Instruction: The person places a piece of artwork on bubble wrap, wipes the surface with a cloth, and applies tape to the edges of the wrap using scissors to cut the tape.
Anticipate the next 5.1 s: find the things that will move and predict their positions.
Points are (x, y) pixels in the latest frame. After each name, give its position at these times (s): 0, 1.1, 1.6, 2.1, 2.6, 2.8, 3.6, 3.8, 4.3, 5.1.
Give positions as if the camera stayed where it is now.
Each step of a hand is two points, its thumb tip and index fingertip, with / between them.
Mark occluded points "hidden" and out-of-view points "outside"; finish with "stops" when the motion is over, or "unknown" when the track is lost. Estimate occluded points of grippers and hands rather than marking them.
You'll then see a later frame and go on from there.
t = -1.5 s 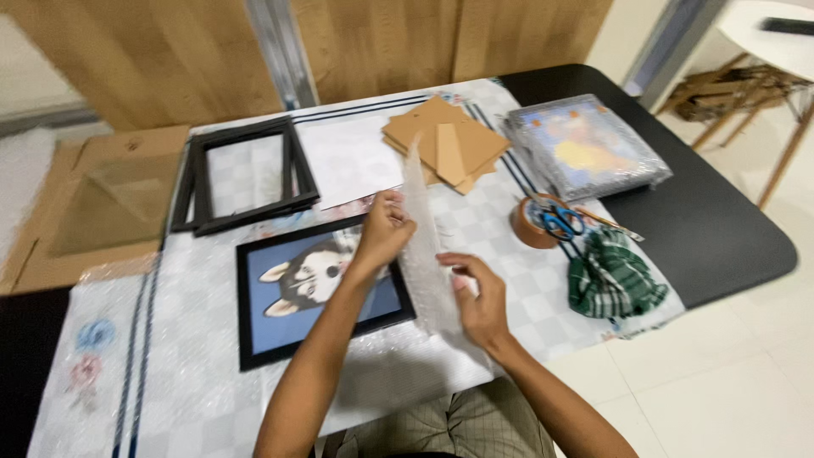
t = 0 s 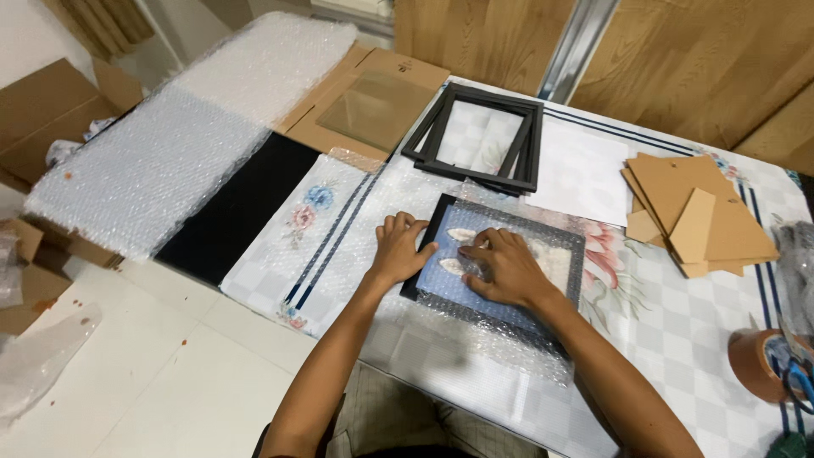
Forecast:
clear bubble wrap sheet: (490, 280) (407, 258) (434, 249) (504, 277) (500, 287) (504, 276) (496, 278) stops
green plaid cloth: (791, 448) (791, 448) (791, 448) (791, 448) (791, 448) (791, 448) outside (763, 376) (544, 211) (472, 208)
left hand: (434, 247)/(427, 226) (316, 221)/(295, 199) (405, 207)/(388, 159) (528, 261)/(523, 206) (525, 272)/(532, 267) (572, 295)/(578, 288) outside (664, 354)/(665, 336) (516, 268)/(510, 257) (477, 253)/(470, 242)
right hand: (468, 281)/(466, 256) (368, 244)/(366, 232) (404, 181)/(406, 179) (532, 242)/(528, 233) (574, 278)/(587, 257) (654, 313)/(677, 296) outside (795, 427)/outside (554, 231)/(577, 203) (493, 226)/(487, 195)

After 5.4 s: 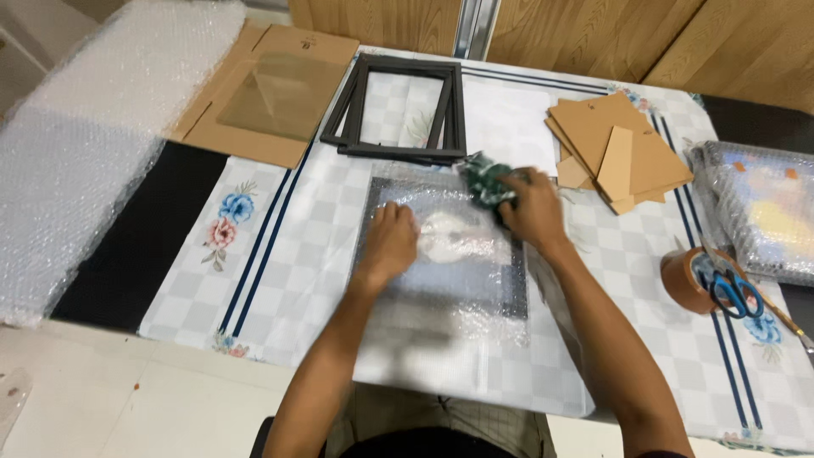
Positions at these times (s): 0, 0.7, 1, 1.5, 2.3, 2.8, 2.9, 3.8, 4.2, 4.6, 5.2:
green plaid cloth: (488, 183) (428, 277) (531, 262) (536, 222) (595, 232) stops
brown tape roll: (693, 280) (693, 280) (693, 280) (693, 280) (693, 280) (693, 280) (693, 280) (699, 269) (650, 217) (529, 191) (498, 206)
blue-handled scissors: (726, 285) (726, 285) (726, 285) (726, 285) (726, 285) (726, 285) (745, 284) (756, 302) (733, 311) stops
left hand: (416, 232)/(409, 225) (389, 217)/(385, 210) (392, 217)/(392, 211) (404, 228)/(415, 212) (460, 246)/(449, 216) (556, 264)/(552, 236) (640, 298)/(639, 270) (702, 291)/(701, 278) (636, 245)/(634, 232) (516, 225)/(522, 203) (503, 240)/(505, 217)
right hand: (507, 205)/(499, 181) (449, 312)/(432, 285) (543, 281)/(547, 253) (541, 249)/(548, 218) (519, 256)/(520, 246) (605, 244)/(601, 237) (718, 280)/(717, 268) (755, 316)/(764, 318) (728, 277)/(754, 268) (518, 236)/(574, 158) (498, 256)/(557, 183)

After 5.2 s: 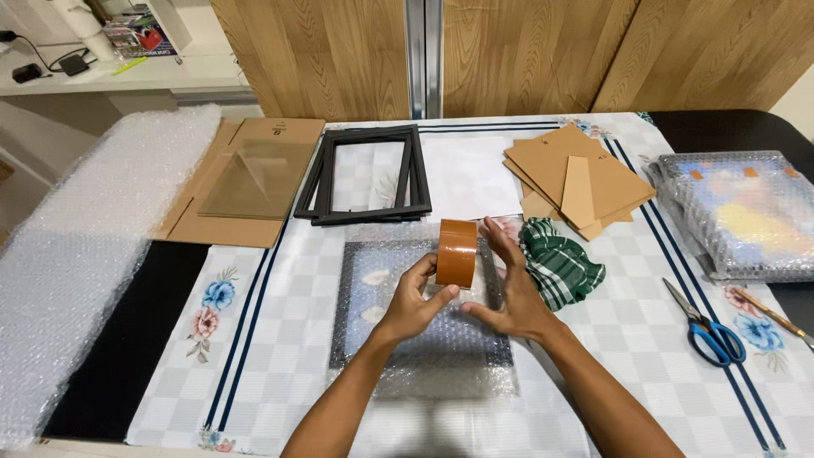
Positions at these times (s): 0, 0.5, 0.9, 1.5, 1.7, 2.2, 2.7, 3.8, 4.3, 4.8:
brown tape roll: (457, 253) (469, 269) (464, 282) (479, 270) (480, 263) (462, 247) (460, 248) (470, 260) (469, 279) (473, 279)
left hand: (459, 289)/(458, 265) (469, 307)/(476, 276) (454, 306)/(454, 246) (448, 284)/(463, 257) (469, 295)/(461, 272) (467, 281)/(449, 274) (470, 285)/(451, 276) (475, 297)/(465, 283) (470, 279)/(474, 260) (470, 266)/(472, 269)
right hand: (456, 306)/(493, 228) (465, 305)/(476, 247) (470, 317)/(484, 248) (491, 283)/(500, 237) (502, 272)/(512, 220) (478, 269)/(486, 256) (489, 262)/(489, 264) (484, 284)/(490, 283) (483, 265)/(490, 270) (482, 262)/(487, 269)

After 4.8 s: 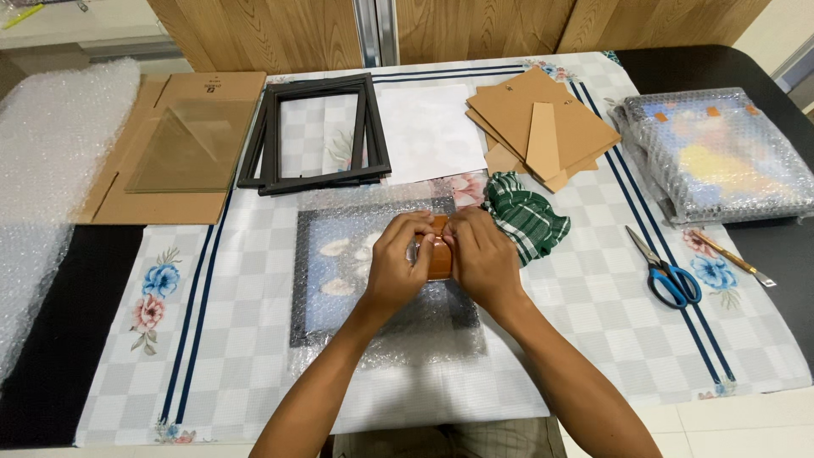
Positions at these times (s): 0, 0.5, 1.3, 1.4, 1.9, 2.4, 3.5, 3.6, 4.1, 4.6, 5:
brown tape roll: (436, 248) (439, 251) (437, 246) (437, 247) (432, 246) (434, 246) (620, 318) (625, 321) (634, 326) (618, 346) (617, 341)
blue-handled scissors: (666, 275) (666, 275) (666, 275) (666, 275) (666, 275) (666, 275) (665, 276) (664, 278) (738, 342) (717, 357) (683, 322)
left hand: (432, 234)/(434, 237) (433, 231)/(434, 237) (441, 241)/(434, 217) (438, 231)/(439, 227) (423, 225)/(427, 230) (424, 227)/(427, 217) (643, 289)/(640, 292) (645, 291)/(646, 294) (654, 301)/(662, 303) (666, 301)/(668, 288) (610, 388)/(639, 308)
right hand: (444, 230)/(450, 236) (446, 240)/(447, 228) (450, 227)/(445, 229) (448, 227)/(444, 229) (439, 228)/(437, 232) (448, 221)/(445, 224) (675, 296)/(678, 284) (675, 302)/(676, 288) (731, 367)/(732, 335) (722, 378)/(705, 348) (673, 340)/(682, 318)

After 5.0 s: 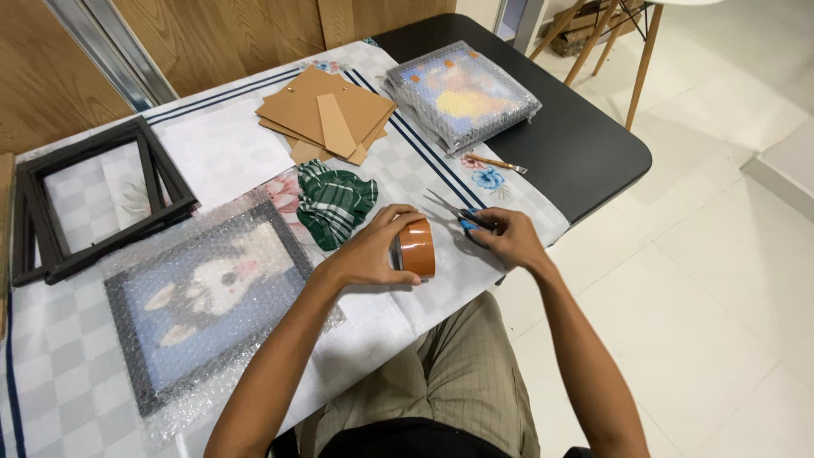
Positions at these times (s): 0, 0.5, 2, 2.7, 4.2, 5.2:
brown tape roll: (415, 249) (410, 245) (419, 239) (419, 239) (428, 201) (428, 201)
blue-handled scissors: (467, 218) (446, 242) (472, 227) (469, 223) (376, 195) (280, 261)
small brown tape piece: hidden hidden hidden hidden (253, 205) (214, 241)
left hand: (421, 286)/(423, 219) (418, 247)/(417, 218) (410, 243)/(419, 213) (411, 246)/(420, 214) (251, 212)/(250, 193) (225, 250)/(206, 213)
right hand: (471, 235)/(472, 217) (421, 256)/(436, 239) (484, 245)/(468, 221) (486, 235)/(470, 213) (387, 212)/(385, 192) (283, 277)/(276, 274)

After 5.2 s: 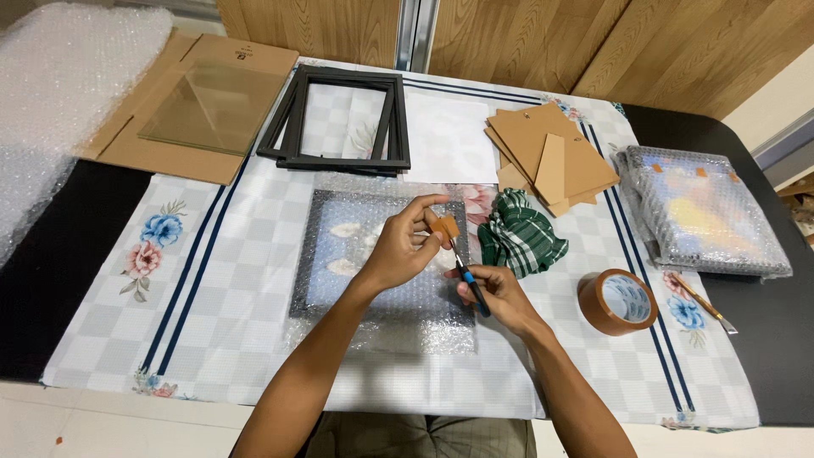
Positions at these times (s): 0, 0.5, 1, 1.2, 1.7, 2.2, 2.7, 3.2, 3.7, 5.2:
blue-handled scissors: (466, 272) (465, 273) (464, 274) (465, 276) (465, 277) (532, 283) (549, 322) (574, 331) stops
small brown tape piece: (436, 225) (436, 225) (437, 227) (437, 228) (438, 229) (461, 252) (514, 293) (514, 302) (516, 262) hidden
small brown tape piece: (450, 226) (450, 228) (452, 231) (452, 232) (450, 233) (513, 241) (518, 296) stops
left hand: (438, 238)/(447, 199) (438, 237)/(449, 203) (441, 239)/(453, 205) (441, 239)/(453, 206) (440, 240)/(454, 207) (458, 251)/(465, 218) (514, 297)/(521, 265) (510, 309)/(516, 277) (442, 258)/(448, 240) (432, 270)/(436, 261)
right hand: (457, 286)/(449, 278) (456, 287)/(449, 282) (453, 287)/(447, 279) (455, 288)/(448, 280) (455, 290)/(450, 284) (531, 300)/(540, 285) (570, 340)/(577, 344) (523, 312)/(520, 292) (528, 261)/(523, 249) (464, 252)/(459, 235)

